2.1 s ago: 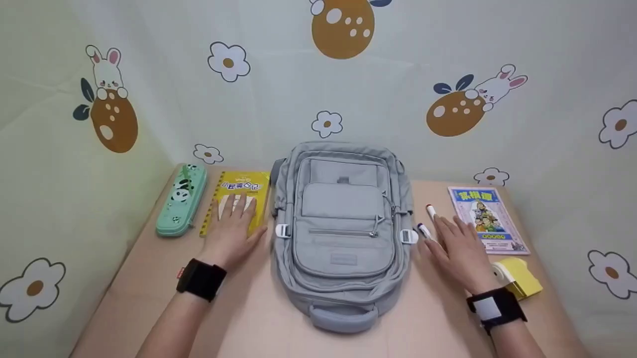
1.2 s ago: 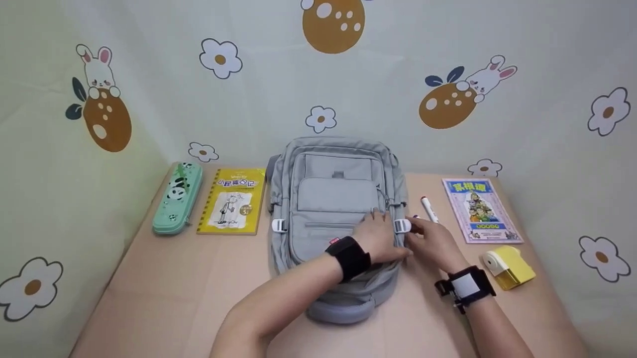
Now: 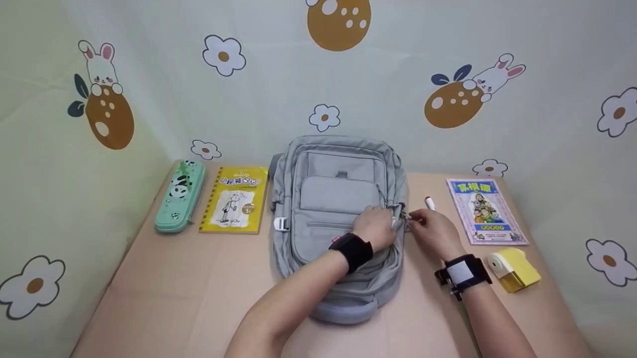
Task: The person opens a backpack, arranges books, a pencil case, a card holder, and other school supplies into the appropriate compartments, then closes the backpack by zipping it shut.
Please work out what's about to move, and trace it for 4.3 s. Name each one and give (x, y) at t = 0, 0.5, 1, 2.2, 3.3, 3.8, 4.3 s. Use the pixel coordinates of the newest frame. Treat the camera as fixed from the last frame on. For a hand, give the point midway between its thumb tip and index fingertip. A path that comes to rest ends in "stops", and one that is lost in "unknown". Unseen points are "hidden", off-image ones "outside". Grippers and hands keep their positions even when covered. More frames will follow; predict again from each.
left hand: (385, 230) (384, 231) (385, 230) (383, 229) (385, 229) (392, 244) (382, 259)
right hand: (407, 222) (401, 221) (402, 219) (406, 234) (402, 245) (408, 244) (412, 244)

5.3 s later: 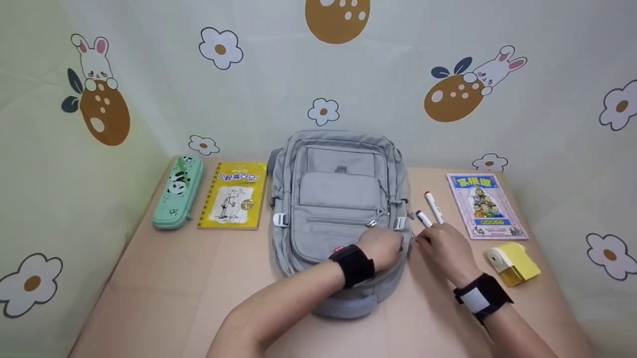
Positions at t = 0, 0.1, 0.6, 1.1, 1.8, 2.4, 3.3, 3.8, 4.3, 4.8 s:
left hand: (391, 252) (390, 252) (386, 254) (388, 254) (384, 266) (376, 268) (378, 263) (380, 264) (378, 265) (349, 285)
right hand: (413, 243) (414, 244) (415, 249) (412, 257) (413, 257) (413, 259) (411, 270) (405, 276) (400, 280) (400, 279)

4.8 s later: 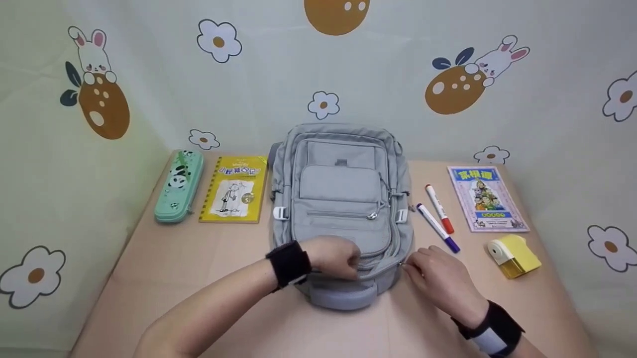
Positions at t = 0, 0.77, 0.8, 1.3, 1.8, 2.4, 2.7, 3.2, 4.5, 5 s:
left hand: (350, 277) (338, 275) (338, 275) (338, 276) (337, 278) (305, 276) stops
right hand: (400, 271) (397, 276) (396, 276) (385, 282) (381, 282) (385, 284) (384, 285) (376, 290) (341, 289) (332, 287)

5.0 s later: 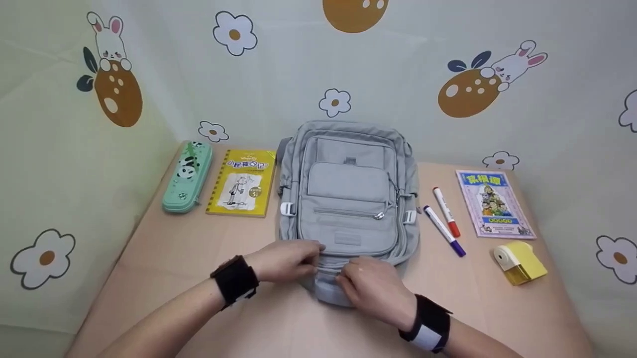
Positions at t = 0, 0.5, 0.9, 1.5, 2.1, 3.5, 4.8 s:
left hand: (308, 272) (287, 264) (288, 261) (295, 251) (296, 250) (297, 272) (290, 273)
right hand: (338, 284) (338, 285) (331, 285) (316, 280) (307, 277) (347, 282) (338, 284)

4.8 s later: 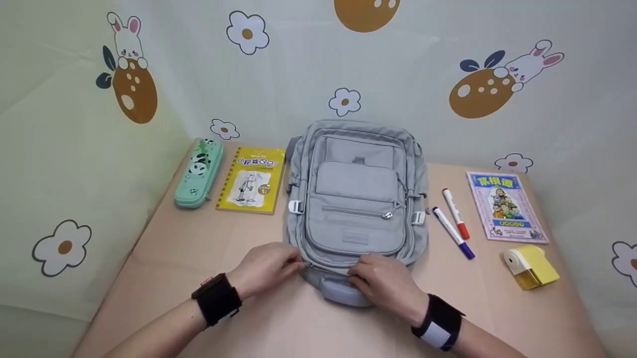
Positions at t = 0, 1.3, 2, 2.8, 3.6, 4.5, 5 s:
left hand: (297, 270) (288, 262) (286, 260) (280, 246) (279, 242) (279, 237) (280, 226)
right hand: (344, 282) (332, 279) (326, 275) (326, 278) (322, 271) (305, 260) (303, 263)

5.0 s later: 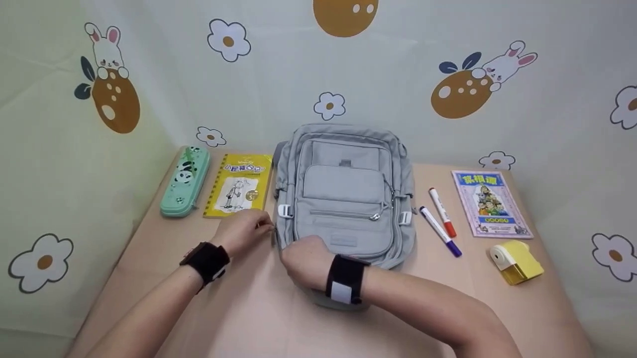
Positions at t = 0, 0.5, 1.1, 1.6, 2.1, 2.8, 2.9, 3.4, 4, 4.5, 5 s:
left hand: (268, 232) (269, 230) (268, 223) (268, 209) (268, 202) (270, 206) (271, 206) (297, 232) (297, 215) (300, 198) (300, 185)
right hand: (291, 268) (293, 273) (301, 272) (302, 275) (302, 274) (328, 282) (336, 283) (341, 270) (349, 234) (385, 211) (402, 207)

